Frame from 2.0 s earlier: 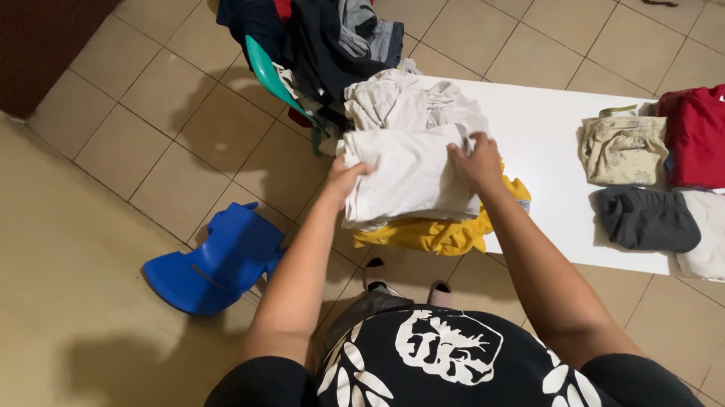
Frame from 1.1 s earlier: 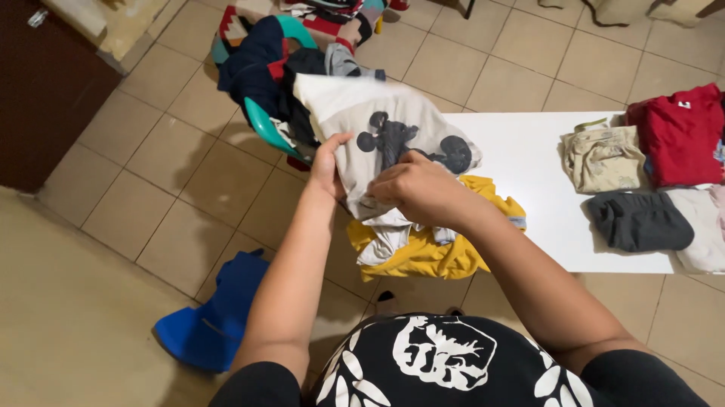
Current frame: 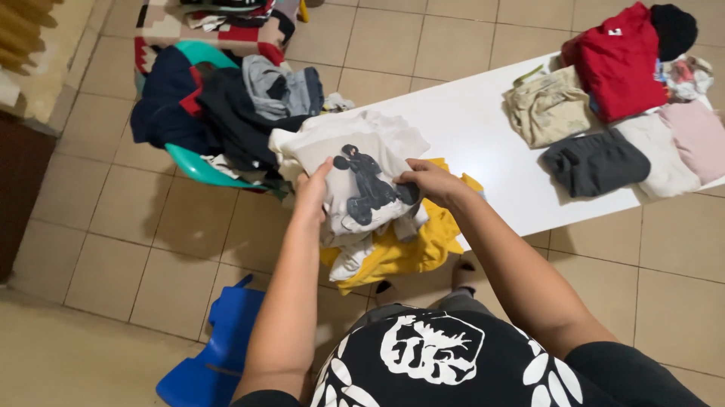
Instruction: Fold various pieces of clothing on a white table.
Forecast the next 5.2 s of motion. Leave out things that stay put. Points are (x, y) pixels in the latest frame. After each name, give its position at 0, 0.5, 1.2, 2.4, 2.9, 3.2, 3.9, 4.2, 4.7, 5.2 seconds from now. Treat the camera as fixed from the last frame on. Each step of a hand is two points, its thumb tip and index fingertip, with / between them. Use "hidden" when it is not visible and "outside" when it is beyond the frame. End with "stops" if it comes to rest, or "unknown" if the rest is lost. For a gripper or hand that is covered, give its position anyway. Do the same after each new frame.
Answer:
white Mickey Mouse T-shirt: (357, 181) (460, 133) (477, 129) stops
white T-shirt with dog print and blue lettering: (383, 128) (383, 128) (383, 128) (327, 185) (362, 172) (372, 193) (474, 210) (424, 195) (369, 175) (378, 167)
left hand: (331, 160)/(330, 160) (442, 100)/(437, 97) (444, 173)/(430, 163) (336, 197)/(320, 186) (347, 211)/(339, 205) (353, 195)/(333, 165) (367, 121)/(373, 99) (368, 136)/(316, 119) (391, 227)/(376, 192) (332, 145)/(346, 136)
right hand: (396, 178)/(392, 175) (477, 129)/(453, 145) (505, 147)/(511, 127) (366, 130)/(360, 139) (437, 113)/(433, 112) (421, 139)/(411, 143) (447, 227)/(455, 176) (440, 180)/(439, 147) (427, 194)/(432, 184) (423, 99)/(423, 108)

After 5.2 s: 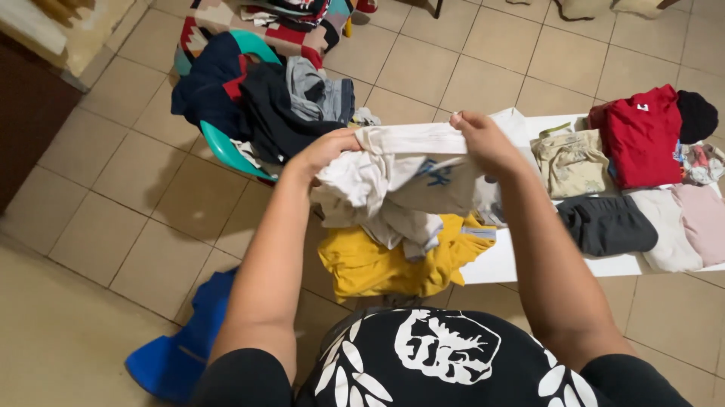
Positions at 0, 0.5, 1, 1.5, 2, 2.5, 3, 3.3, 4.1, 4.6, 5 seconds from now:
white T-shirt with dog print and blue lettering: (402, 170) (387, 171) (389, 168) (395, 157) (396, 169) (415, 192) (425, 184) (438, 202) (381, 105) (316, 72) (220, 127)
left hand: (357, 143)/(372, 138) (350, 137)/(339, 131) (369, 187)/(363, 192) (355, 120)/(371, 116) (399, 163)/(391, 135) (413, 166)/(403, 156) (399, 145)/(401, 154) (445, 181)/(435, 156) (174, 44)/(181, 50) outside/(5, 37) outside
right hand: (453, 118)/(451, 128) (426, 134)/(442, 107) (408, 181)/(405, 167) (380, 158)/(388, 126) (402, 150)/(396, 139) (426, 167)/(428, 155) (431, 247)/(466, 196) (470, 168)/(465, 166) (541, 30)/(537, 17) outside outside

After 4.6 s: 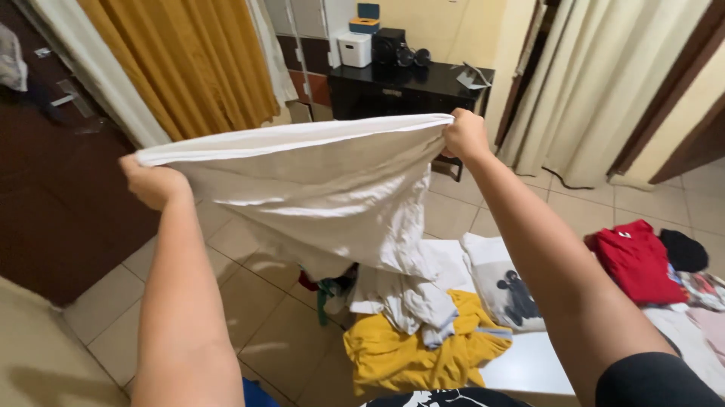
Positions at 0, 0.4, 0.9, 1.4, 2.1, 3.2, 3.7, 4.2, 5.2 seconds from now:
white T-shirt with dog print and blue lettering: (328, 192) (251, 221) (247, 254) (244, 275) (322, 178) (417, 270) (427, 269) (436, 272) (448, 251)
left hand: (138, 161)/(145, 158) (20, 207)/(26, 199) (22, 286)/(31, 273) outside/(2, 304) (129, 190)/(157, 182) (402, 312)/(394, 304) (330, 252)/(306, 257) (349, 247)/(337, 224) (332, 224)/(333, 218)
right hand: (449, 127)/(447, 122) (385, 131)/(385, 122) (344, 141)/(339, 134) (344, 163)/(341, 160) (454, 86)/(446, 81) (448, 285)/(448, 287) (498, 293)/(487, 291) (501, 316)/(516, 312) (564, 239)/(554, 244)

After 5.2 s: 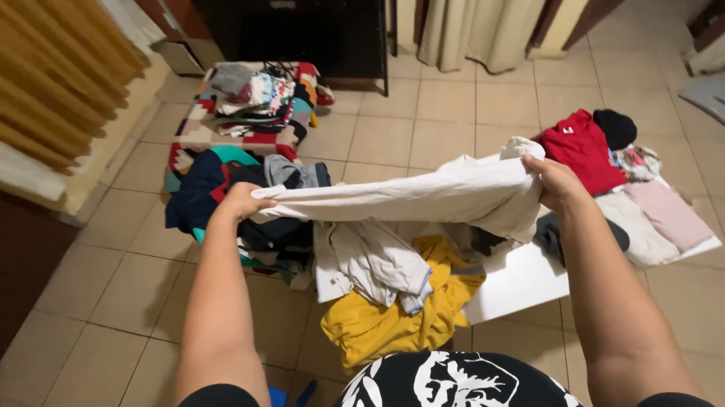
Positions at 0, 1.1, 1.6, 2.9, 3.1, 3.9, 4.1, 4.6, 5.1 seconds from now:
white T-shirt with dog print and blue lettering: (413, 198) (368, 233) (363, 202) (406, 251) (407, 248) (395, 254) (397, 251) (397, 251) (416, 265)
left hand: (279, 206)/(277, 197) (171, 237)/(154, 229) (193, 198)/(169, 191) (283, 331)/(276, 315) (301, 312)/(293, 294) (327, 216)/(323, 206) (329, 218)/(326, 214) (320, 220)/(318, 213) (302, 285)/(312, 278)
right hand: (525, 154)/(515, 160) (513, 159)/(511, 123) (489, 96)/(495, 79) (523, 263)/(525, 244) (505, 255)/(509, 233) (437, 188)/(430, 177) (441, 190)/(435, 179) (450, 187)/(450, 184) (501, 241)/(498, 237)

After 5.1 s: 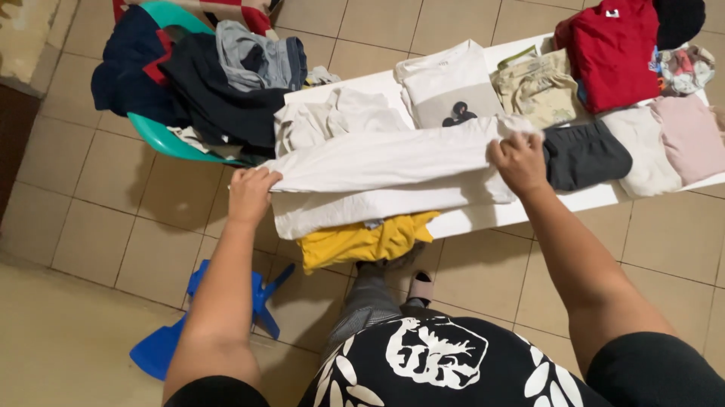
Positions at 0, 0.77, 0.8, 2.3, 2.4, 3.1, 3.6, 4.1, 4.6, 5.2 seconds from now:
white T-shirt with dog print and blue lettering: (397, 172) (406, 177) (406, 180) (321, 189) (305, 189) (269, 136) (411, 105) (456, 92) (448, 105) (465, 112)
white garment with pale blue trim: (338, 116) (338, 116) (338, 116) (338, 116) (338, 116) (338, 116) (338, 116) (338, 116) (338, 116) (338, 139)
left hand: (268, 185)/(279, 178) (395, 199)/(386, 170) (396, 201)/(387, 171) (296, 197)/(294, 209) (291, 184)/(305, 208) (250, 115)/(283, 109) (361, 65)/(389, 62) (417, 130)/(421, 136) (435, 161)/(429, 157) (360, 159)/(344, 141)
right hand: (499, 150)/(497, 145) (513, 158)/(515, 155) (519, 150)/(519, 144) (343, 164)/(354, 157) (304, 171)/(302, 155) (296, 138)/(303, 119) (450, 104)/(443, 96) (485, 125)/(505, 106) (496, 132)/(499, 117) (394, 160)/(399, 151)

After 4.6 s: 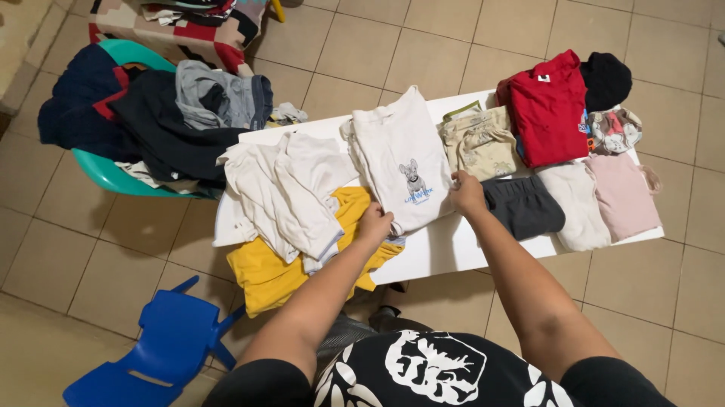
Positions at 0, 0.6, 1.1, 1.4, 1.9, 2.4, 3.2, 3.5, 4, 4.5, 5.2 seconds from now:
white T-shirt with dog print and blue lettering: (402, 161) (413, 174) stops
white garment with pale blue trim: (285, 192) (302, 185) (313, 192) (313, 186) (308, 175) (308, 158) (352, 181) (350, 174) (336, 175) (333, 169) (329, 179)
left hand: (391, 211)/(386, 208) (312, 210)/(297, 193) (241, 198)/(228, 192) (220, 185)/(210, 185) (206, 159)/(197, 160) (260, 192)/(239, 166) (267, 152)/(259, 136) (315, 225)/(314, 213) (332, 243)/(332, 230) (321, 216)/(316, 211) (272, 182)/(276, 182)
right hand: (450, 188)/(452, 174) (347, 211)/(354, 202) (347, 243)/(338, 206) (340, 222)/(338, 211) (269, 222)/(273, 204) (239, 125)/(234, 110) (379, 144)/(388, 132) (376, 211)/(407, 202) (360, 236)/(361, 220) (315, 205)/(313, 206) (348, 170)/(345, 166)

